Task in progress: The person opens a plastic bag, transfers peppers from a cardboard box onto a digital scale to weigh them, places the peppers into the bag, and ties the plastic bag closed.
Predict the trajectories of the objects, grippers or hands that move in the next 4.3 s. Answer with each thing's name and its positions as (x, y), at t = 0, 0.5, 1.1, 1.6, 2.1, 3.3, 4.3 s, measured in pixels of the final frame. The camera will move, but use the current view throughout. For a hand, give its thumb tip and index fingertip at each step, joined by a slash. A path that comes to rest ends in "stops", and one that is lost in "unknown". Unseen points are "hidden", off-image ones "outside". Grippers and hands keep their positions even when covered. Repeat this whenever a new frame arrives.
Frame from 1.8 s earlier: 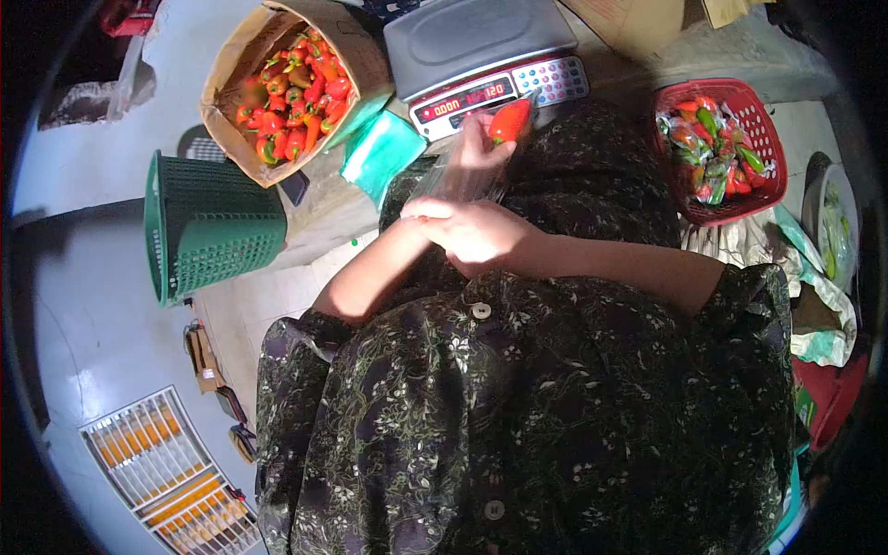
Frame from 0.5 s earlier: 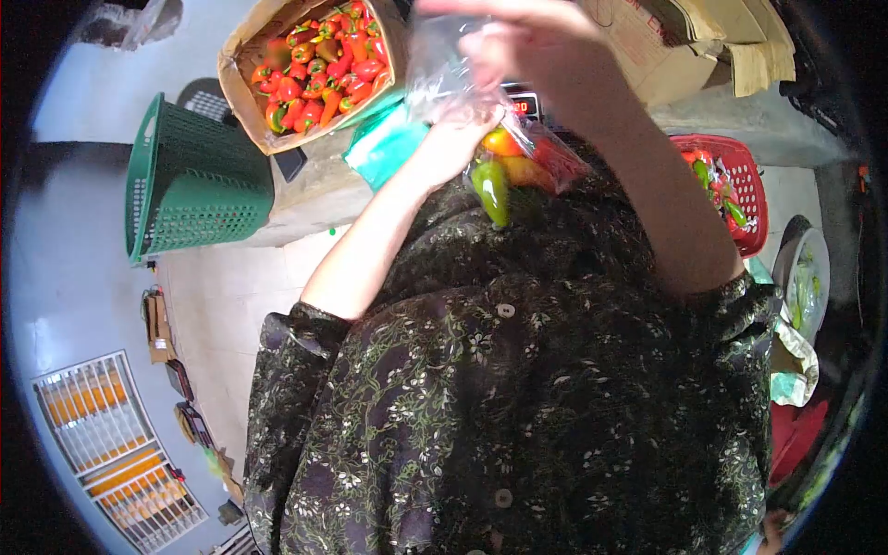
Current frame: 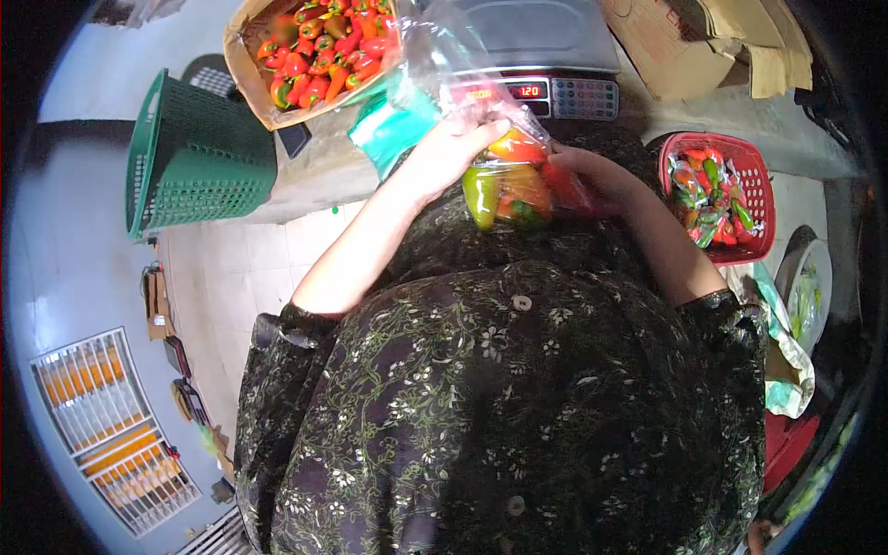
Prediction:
clear plastic bag of peppers: (513, 173) (509, 179) (518, 187) (502, 179) (499, 180) (523, 190) (498, 187)
left hand: (509, 125)/(517, 124) (494, 128)/(515, 132) (527, 180)/(536, 172) (479, 116)/(501, 118) (514, 109)/(501, 86) (522, 188)/(529, 156) (478, 188)/(488, 161)
right hand: (547, 149)/(522, 159) (545, 158)/(519, 174) (550, 151)/(506, 152) (517, 182)/(507, 161) (503, 188)/(485, 154) (530, 152)/(511, 176) (531, 185)/(511, 177)

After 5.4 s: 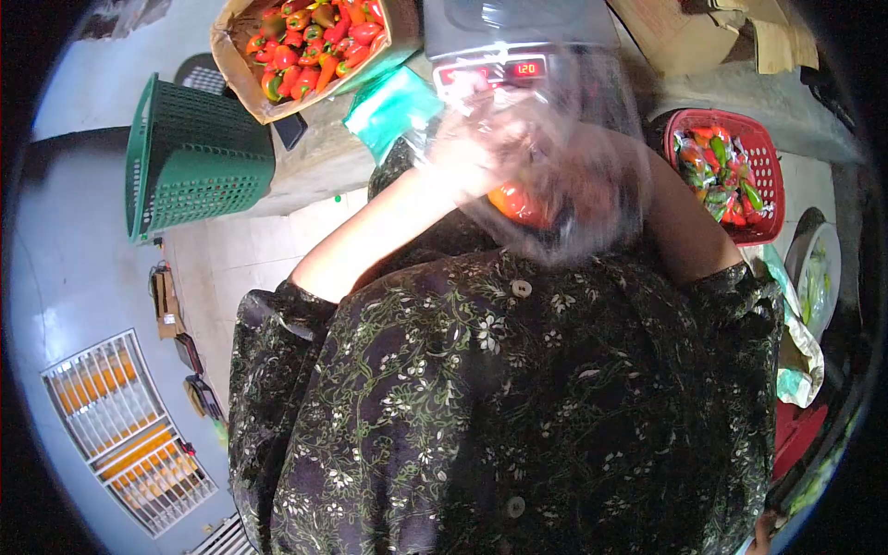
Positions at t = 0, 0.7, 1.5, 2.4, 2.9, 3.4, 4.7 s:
clear plastic bag of peppers: (534, 187) (537, 183) (522, 177) (556, 76) (527, 88) (517, 114) (530, 177)
left hand: (530, 142)/(544, 118) (521, 173)/(529, 75) (511, 124)/(518, 103) (438, 65)/(514, 78) (528, 135)/(488, 44) (517, 143)/(505, 67) (578, 100)/(585, 66)
right hand: (532, 169)/(494, 153) (528, 99)/(524, 67) (512, 142)/(500, 151) (580, 21)/(555, 30) (546, 44)/(519, 51) (484, 76)/(462, 41) (512, 155)/(507, 136)

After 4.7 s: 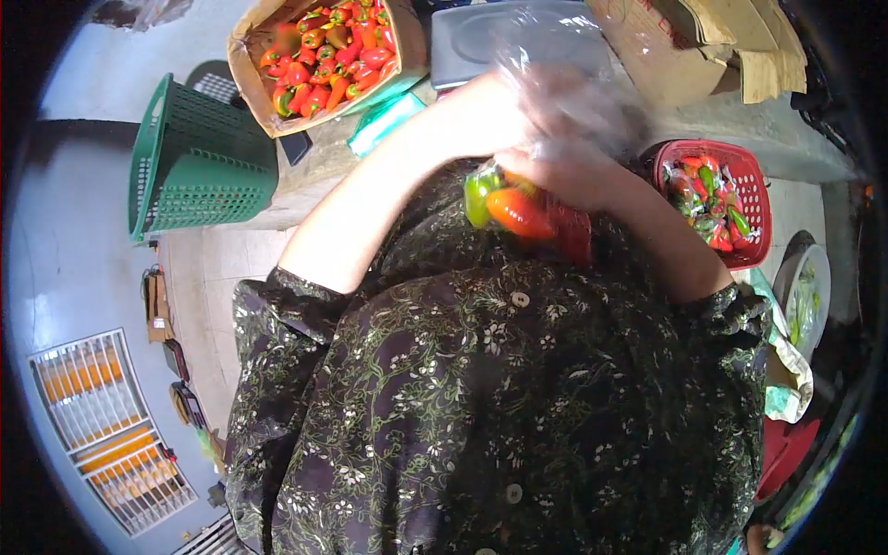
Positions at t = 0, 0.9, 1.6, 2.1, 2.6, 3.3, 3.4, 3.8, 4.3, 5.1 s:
clear plastic bag of peppers: (524, 203) (534, 141) (515, 148) (501, 208) (487, 243) (495, 281) (498, 283) (503, 264) (314, 108) (423, 278)
left hand: (570, 135)/(577, 104) (498, 201)/(533, 163) (482, 165)/(485, 120) (518, 196)/(516, 130) (176, 105)/(189, 106) (443, 271)/(433, 257) (444, 263)/(434, 247) (461, 245)/(457, 235) (438, 209)/(466, 241) (427, 161)/(454, 134)
right hand: (509, 183)/(505, 165) (549, 114)/(543, 104) (536, 118)/(538, 113) (479, 184)/(462, 172) (487, 214)/(490, 232) (478, 267)/(468, 276) (476, 273)/(463, 279) (494, 237)/(474, 229) (409, 102)/(381, 90) (457, 216)/(431, 203)

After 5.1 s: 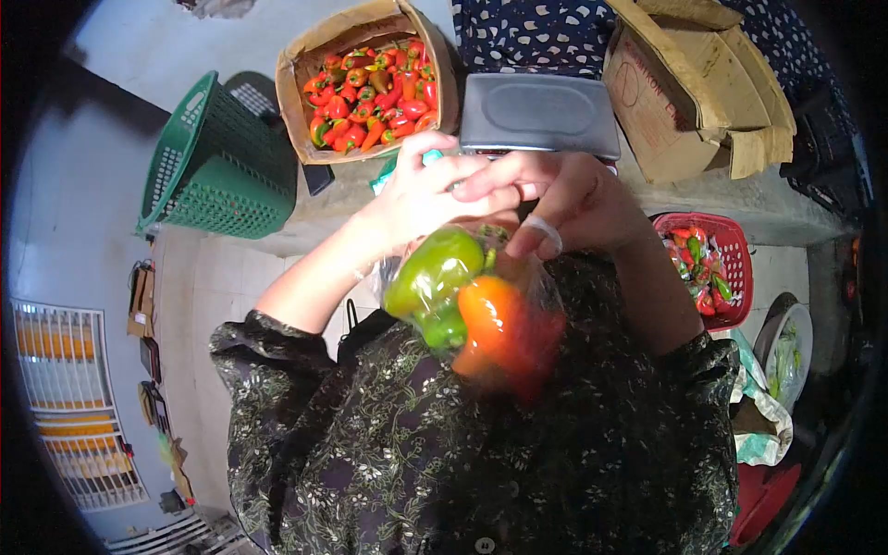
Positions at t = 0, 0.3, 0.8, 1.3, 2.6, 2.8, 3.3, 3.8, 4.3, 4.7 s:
clear plastic bag of peppers: (475, 308) (484, 258) (483, 176) (508, 298) (486, 183) (427, 140) (490, 206) (394, 139) (485, 220) (479, 222)
left hand: (477, 216)/(505, 197) (470, 177)/(488, 171) (480, 173)/(477, 198) (493, 214)/(485, 207) (484, 177)/(472, 206) (491, 182)/(515, 191) (461, 174)/(447, 163) (475, 163)/(490, 176) (449, 182)/(450, 168) (452, 189)/(455, 176)
right hand: (524, 260)/(509, 248) (532, 206)/(511, 203) (481, 138)/(477, 133) (489, 251)/(472, 247) (482, 151)/(481, 146) (482, 131)/(470, 123) (483, 169)/(481, 170) (460, 126)/(446, 125) (493, 168)/(477, 168) (488, 178)/(489, 177)

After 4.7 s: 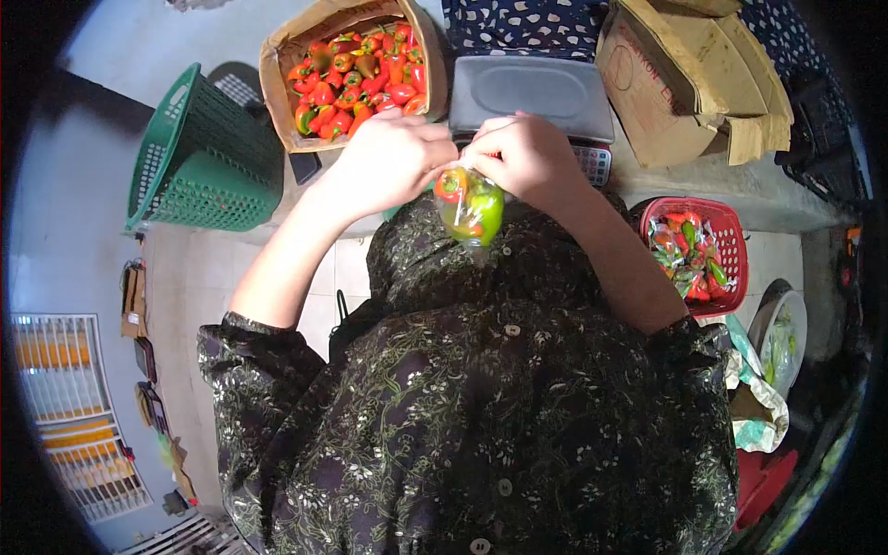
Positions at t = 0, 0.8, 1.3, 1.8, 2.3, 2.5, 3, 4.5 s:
clear plastic bag of peppers: (469, 205) (477, 251) (470, 252) (471, 249) (475, 250) (473, 252) (476, 248) (480, 251)
left hand: (440, 172)/(442, 158) (458, 219)/(458, 223) (455, 218)/(451, 219) (450, 210)/(455, 211) (451, 214)/(456, 215) (455, 214)/(460, 216) (458, 209)/(462, 212) (468, 215)/(474, 217)
right hand: (477, 160)/(478, 158) (465, 222)/(474, 217) (463, 226)/(476, 222) (461, 220)/(462, 216) (467, 215)/(474, 215) (465, 218)/(471, 220) (470, 212)/(469, 208) (474, 214)/(478, 209)

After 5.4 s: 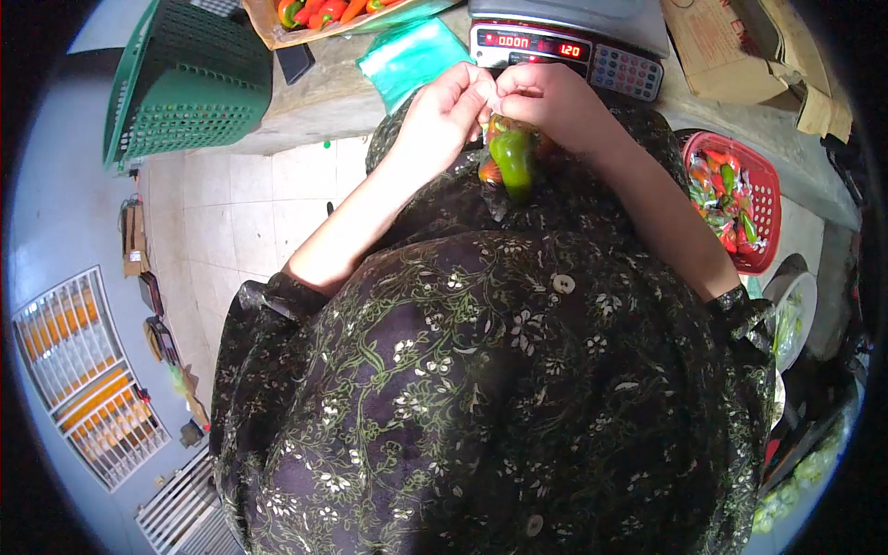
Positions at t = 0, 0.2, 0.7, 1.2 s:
left hand: (492, 86)/(495, 98) (495, 86)/(502, 94) (487, 87)/(485, 87) (504, 85)/(518, 71)

